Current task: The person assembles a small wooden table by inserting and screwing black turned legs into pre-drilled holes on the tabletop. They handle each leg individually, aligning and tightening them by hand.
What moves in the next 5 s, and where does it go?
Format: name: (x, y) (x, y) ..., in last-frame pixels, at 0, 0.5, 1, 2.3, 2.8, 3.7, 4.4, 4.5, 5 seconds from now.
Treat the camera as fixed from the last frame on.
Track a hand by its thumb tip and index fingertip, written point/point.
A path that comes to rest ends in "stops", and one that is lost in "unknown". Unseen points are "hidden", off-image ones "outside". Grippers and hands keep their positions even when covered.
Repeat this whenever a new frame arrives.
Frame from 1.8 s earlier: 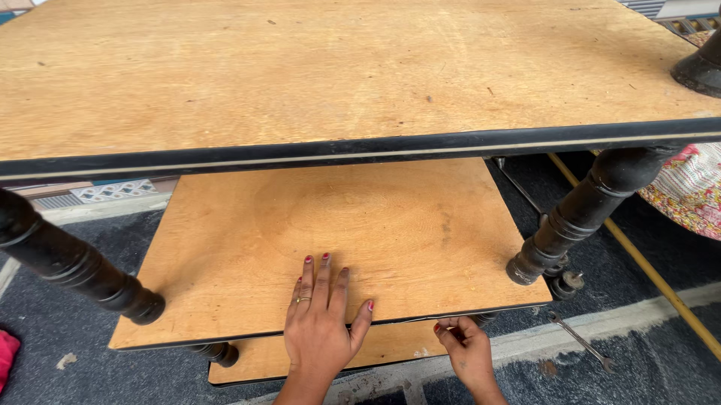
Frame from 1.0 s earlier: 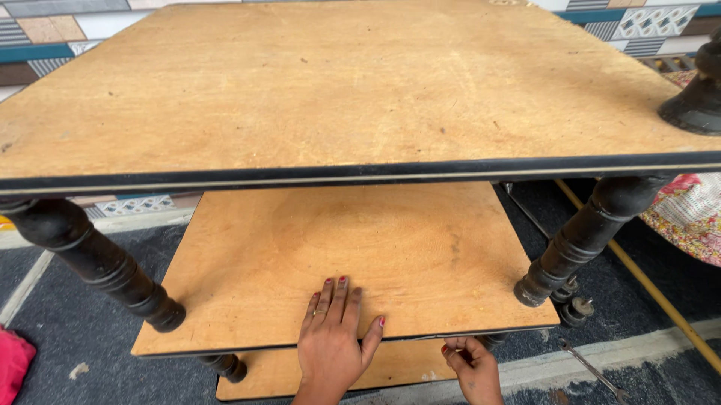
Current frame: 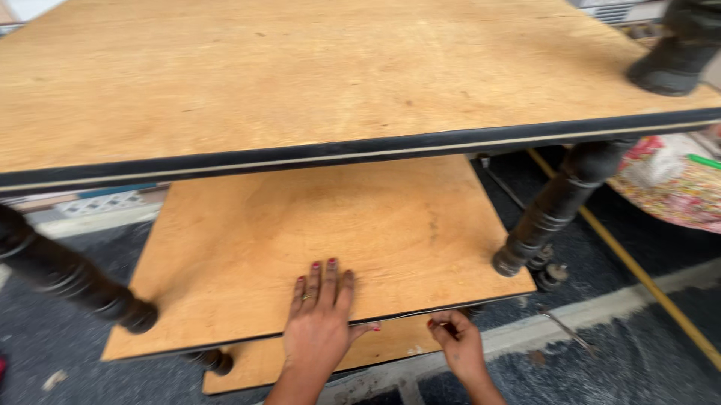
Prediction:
short black turned leg with bolt: (551, 277) (551, 277) (551, 277) (517, 295) (437, 366) (389, 374) (377, 365) (369, 367) (364, 365)
left hand: (377, 331)/(346, 269) (383, 313)/(349, 260) (405, 291)/(370, 248) (406, 285)/(383, 241) (401, 322)/(395, 280) (399, 394)/(387, 354) (397, 386)/(382, 355) (396, 388)/(372, 352) (393, 391)/(367, 350)
right hand: (432, 327)/(431, 320) (428, 329)/(428, 320) (492, 321)/(491, 312) (521, 289)/(532, 287) (460, 343)/(457, 337) (404, 362)/(403, 350) (386, 383)/(389, 349) (383, 386)/(391, 355) (378, 393)/(392, 365)

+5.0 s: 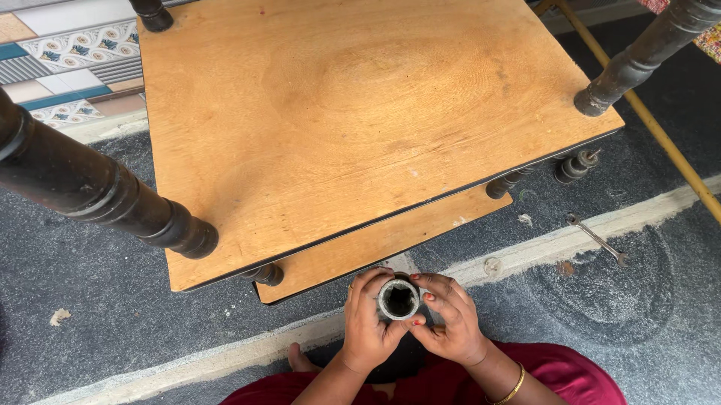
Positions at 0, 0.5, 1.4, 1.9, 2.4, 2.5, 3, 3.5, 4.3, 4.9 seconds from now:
short black turned leg with bolt: (398, 297) (398, 295) (406, 304) (408, 308) (401, 296) (398, 296) (388, 299) (395, 302) (374, 316) (408, 290)
short black turned leg with bolt: (575, 166) (575, 166) (575, 166) (575, 166) (575, 166) (575, 166) (583, 173) (582, 264) (537, 166) (524, 136)
left hand: (424, 319)/(390, 275) (423, 315)/(390, 274) (417, 317)/(401, 282) (419, 321)/(399, 286) (407, 314)/(382, 284) (405, 313)/(379, 285) (393, 309)/(369, 289) (401, 319)/(380, 289) (397, 321)/(372, 285) (411, 305)/(388, 277)
right hand: (404, 320)/(425, 293) (403, 318)/(423, 291) (405, 316)/(418, 293) (400, 314)/(406, 276) (501, 237)/(512, 213) (533, 215)/(555, 194) (568, 180)/(596, 156) (603, 255)/(577, 242) (556, 164)/(573, 135) (670, 162)/(704, 141)

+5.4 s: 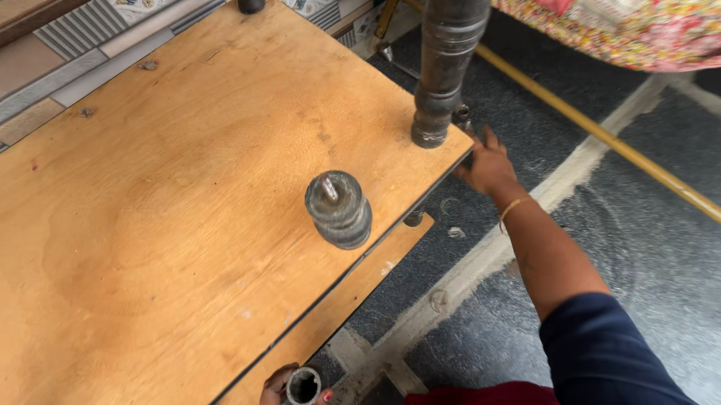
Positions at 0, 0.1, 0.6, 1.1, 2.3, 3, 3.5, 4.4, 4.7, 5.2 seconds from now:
short black turned leg with bolt: (302, 386) (312, 386) (303, 378) (310, 367) outside outside outside (245, 380) (303, 352) (444, 262)
short black turned leg with bolt: (461, 118) (480, 119) (526, 227) outside hidden hidden hidden hidden hidden hidden
left hand: (328, 386)/(306, 371) (335, 388)/(316, 371) (327, 379)/(293, 359) (328, 373)/(301, 345) outside/(273, 389) outside outside outside outside (342, 326)/(324, 281)
right hand: (456, 172)/(468, 131) (455, 158)/(468, 126) (536, 237)/(563, 195) (577, 341)/(544, 335) outside/(322, 385) (262, 348)/(253, 342) outside outside/(245, 337) (265, 378)/(298, 327) (418, 283)/(426, 246)

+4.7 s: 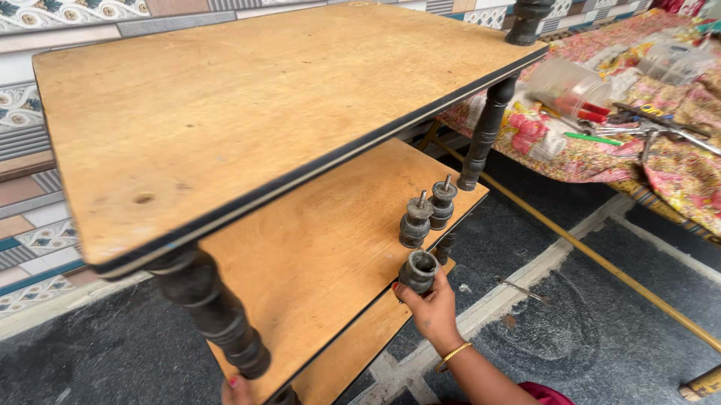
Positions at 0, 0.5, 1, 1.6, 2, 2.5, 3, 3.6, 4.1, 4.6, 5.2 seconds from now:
short black turned leg with bolt: (417, 273) (479, 238) (514, 250) (557, 264) outside (623, 102) (587, 105) (590, 99) (715, 72) (559, 307) (518, 296)
left hand: (209, 352)/(220, 331) (427, 274)/(415, 252) (487, 291)/(469, 276) (554, 363)/(536, 325) (637, 239)/(541, 163) (606, 226)/(520, 176) (602, 226)/(524, 174) (610, 223)/(524, 176) (608, 226)/(524, 176) (584, 213)/(528, 157) (602, 193)/(535, 142)
right hand: (397, 287)/(411, 264) (467, 248)/(468, 232) (499, 199)/(476, 198) (562, 253)/(556, 255) outside (616, 109)/(609, 56) (588, 106)/(562, 67) (602, 95)/(554, 75) outside/(719, 36) (552, 336)/(529, 287) (521, 313)/(493, 281)

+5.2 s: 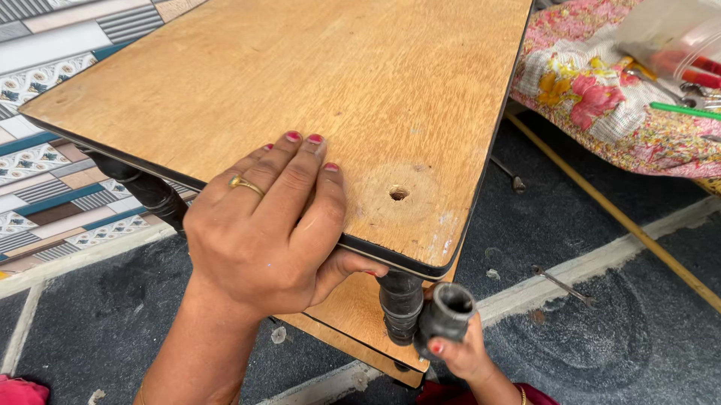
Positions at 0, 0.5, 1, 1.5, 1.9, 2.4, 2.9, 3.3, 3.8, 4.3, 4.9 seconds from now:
three-tier wooden table with black legs: (315, 191) (315, 191) (315, 191) (315, 191) (315, 191) (315, 191) (315, 191) (315, 191) (315, 191) (315, 191) (297, 211)
short black turned leg with bolt: (444, 320) (443, 317) (603, 283) (371, 104) (325, 140) (366, 129) (328, 149) (329, 136) (327, 143) (351, 132) (355, 136)
left hand: (397, 262)/(330, 171) (391, 267)/(324, 179) (392, 314)/(294, 202) (356, 340)/(266, 221) (352, 344)/(264, 226) (352, 345)/(268, 227) (350, 337)/(269, 227) (363, 340)/(279, 268) (391, 278)/(382, 249) (348, 333)/(208, 303) (398, 273)/(318, 231)
right hand: (432, 341)/(427, 293) (436, 334)/(432, 291) (587, 297)/(612, 258) (289, 130)/outside (273, 168)/(304, 65) (318, 150)/(350, 80) (289, 194)/(298, 84) (277, 162)/(316, 99) (268, 168)/(312, 95) (296, 126)/(339, 92) (297, 144)/(336, 81)

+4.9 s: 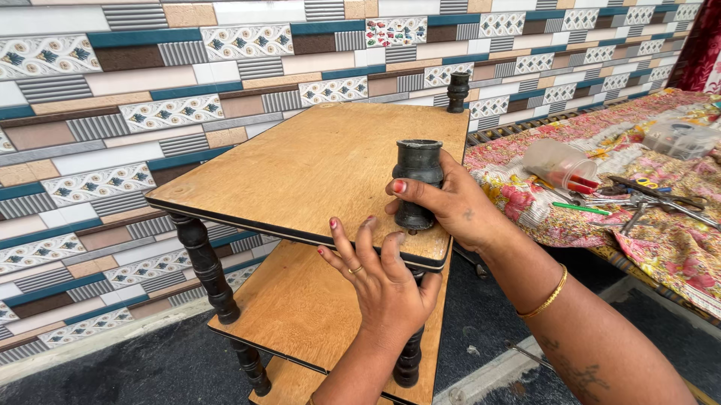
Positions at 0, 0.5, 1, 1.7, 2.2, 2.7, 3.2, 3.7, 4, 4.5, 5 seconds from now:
short black turned leg with bolt: (418, 185) (423, 186) (415, 185) (409, 185) (416, 176) (435, 162) (428, 173) (419, 179) (417, 180) (413, 178) (423, 169)
left hand: (432, 267)/(396, 234) (445, 284)/(370, 258) (447, 249)/(416, 238) (451, 249)/(425, 239) (446, 250)/(416, 237) (453, 246)/(426, 237) (459, 266)/(436, 229) (453, 266)/(436, 240) (445, 264)/(435, 240) (445, 267)/(434, 249) (447, 257)/(435, 237)
right hand: (400, 185)/(404, 165) (403, 185)/(413, 164) (403, 189)/(401, 164) (419, 182)/(392, 156) (434, 163)/(406, 143) (462, 152)/(423, 138) (445, 169)/(419, 141) (422, 185)/(409, 149) (408, 193)/(405, 155) (404, 201)/(403, 157) (401, 198)/(415, 148)

